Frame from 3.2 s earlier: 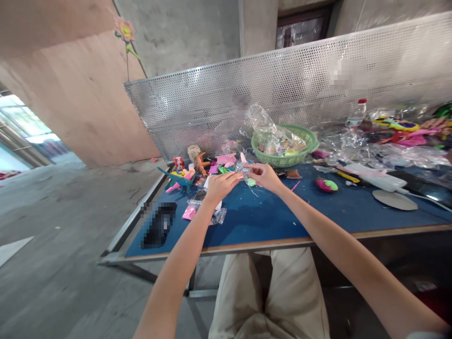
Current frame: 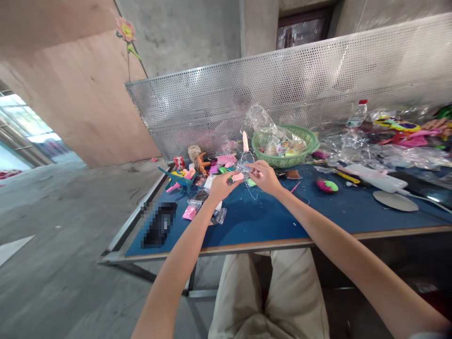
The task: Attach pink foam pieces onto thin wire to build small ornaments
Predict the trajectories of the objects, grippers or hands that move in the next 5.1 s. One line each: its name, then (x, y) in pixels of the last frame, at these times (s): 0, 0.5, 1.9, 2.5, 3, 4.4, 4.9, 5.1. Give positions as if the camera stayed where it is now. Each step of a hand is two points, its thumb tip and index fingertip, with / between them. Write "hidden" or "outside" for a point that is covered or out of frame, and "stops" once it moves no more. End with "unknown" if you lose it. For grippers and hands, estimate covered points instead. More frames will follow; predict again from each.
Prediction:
left hand: (243, 180)/(239, 173) (243, 181)/(239, 174) (211, 163)/(216, 165) (236, 169)/(240, 171) (233, 172)/(236, 173) (234, 175)/(238, 177) (229, 171)/(231, 170) (231, 172)/(234, 171)
right hand: (250, 172)/(242, 166) (249, 172)/(242, 167) (257, 173)/(250, 168) (240, 178)/(234, 174) (261, 161)/(254, 163) (255, 164)/(251, 168) (258, 163)/(250, 163) (259, 162)/(252, 159)

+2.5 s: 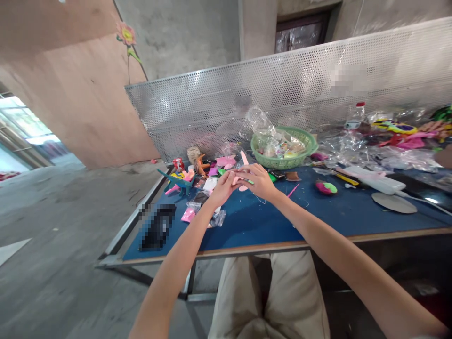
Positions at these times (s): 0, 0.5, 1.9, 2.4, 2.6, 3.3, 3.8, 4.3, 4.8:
left hand: (234, 172)/(239, 173) (232, 174)/(234, 175) (233, 177)/(237, 180) (228, 173)/(230, 172) (230, 174)/(233, 173) (237, 177)/(234, 180) (235, 176)/(235, 173) (233, 174)/(235, 173) (232, 172)/(233, 177)
right hand: (239, 180)/(233, 176) (259, 163)/(253, 165) (254, 167)/(250, 171) (256, 165)/(249, 165) (257, 164)/(250, 162) (247, 176)/(241, 173) (253, 176)/(251, 179) (252, 174)/(253, 176) (248, 179)/(248, 174)

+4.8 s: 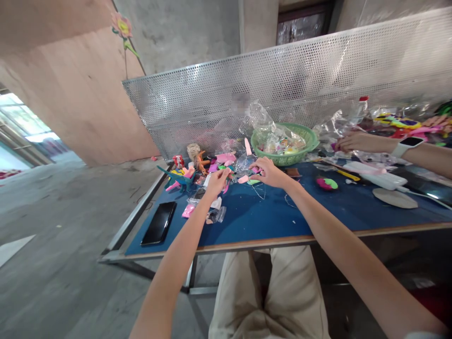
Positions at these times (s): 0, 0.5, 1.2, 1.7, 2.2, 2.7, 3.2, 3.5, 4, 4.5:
left hand: (232, 169)/(234, 173) (233, 171)/(233, 168) (235, 172)/(234, 171) (237, 173)/(235, 169) (237, 174)/(237, 176) (235, 171)/(234, 179) (240, 177)/(237, 168) stops

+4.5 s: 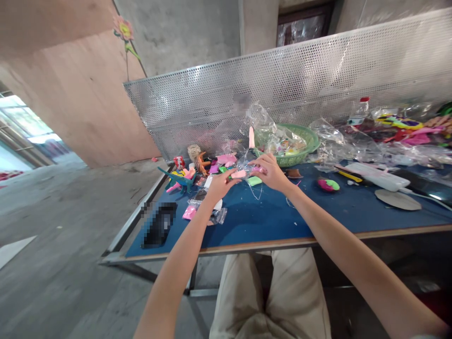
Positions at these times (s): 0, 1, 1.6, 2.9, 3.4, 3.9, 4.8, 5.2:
left hand: (241, 179)/(238, 170) (240, 179)/(246, 173) (245, 181)/(240, 168) (221, 175)/(223, 167) (240, 180)/(238, 171) unknown

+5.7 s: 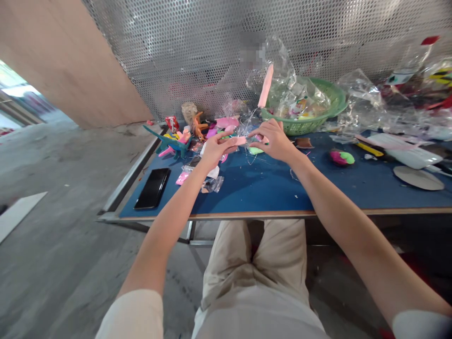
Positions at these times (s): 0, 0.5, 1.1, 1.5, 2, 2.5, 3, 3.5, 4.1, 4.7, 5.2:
left hand: (236, 139)/(235, 133) (240, 147)/(238, 135) (237, 148)/(237, 140) (239, 148)/(242, 142) (241, 148)/(249, 142) (243, 148)/(252, 142) (245, 149)/(251, 144) (245, 150)/(250, 143) (244, 152)/(247, 142) (241, 143)/(243, 132) (237, 138)/(241, 140)

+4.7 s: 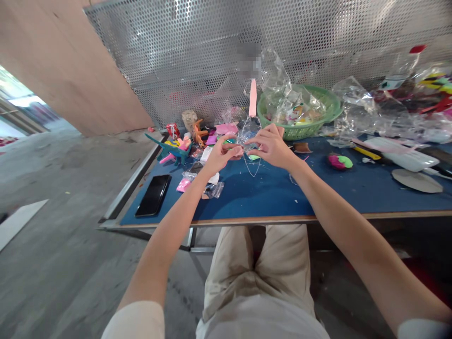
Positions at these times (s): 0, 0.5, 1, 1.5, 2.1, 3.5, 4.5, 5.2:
left hand: (241, 149)/(242, 139) (236, 144)/(241, 146) (233, 142)/(234, 134) (235, 144)/(233, 136) (235, 142)/(235, 141) (237, 152)/(237, 142) (237, 146)/(236, 143) (240, 145)/(240, 141)
right hand: (246, 152)/(243, 145) (246, 152)/(243, 144) (251, 144)/(250, 139) (250, 145)/(249, 144) (248, 150)/(248, 153) (250, 150)/(253, 151) (247, 150)/(248, 153) (247, 152)/(247, 153)

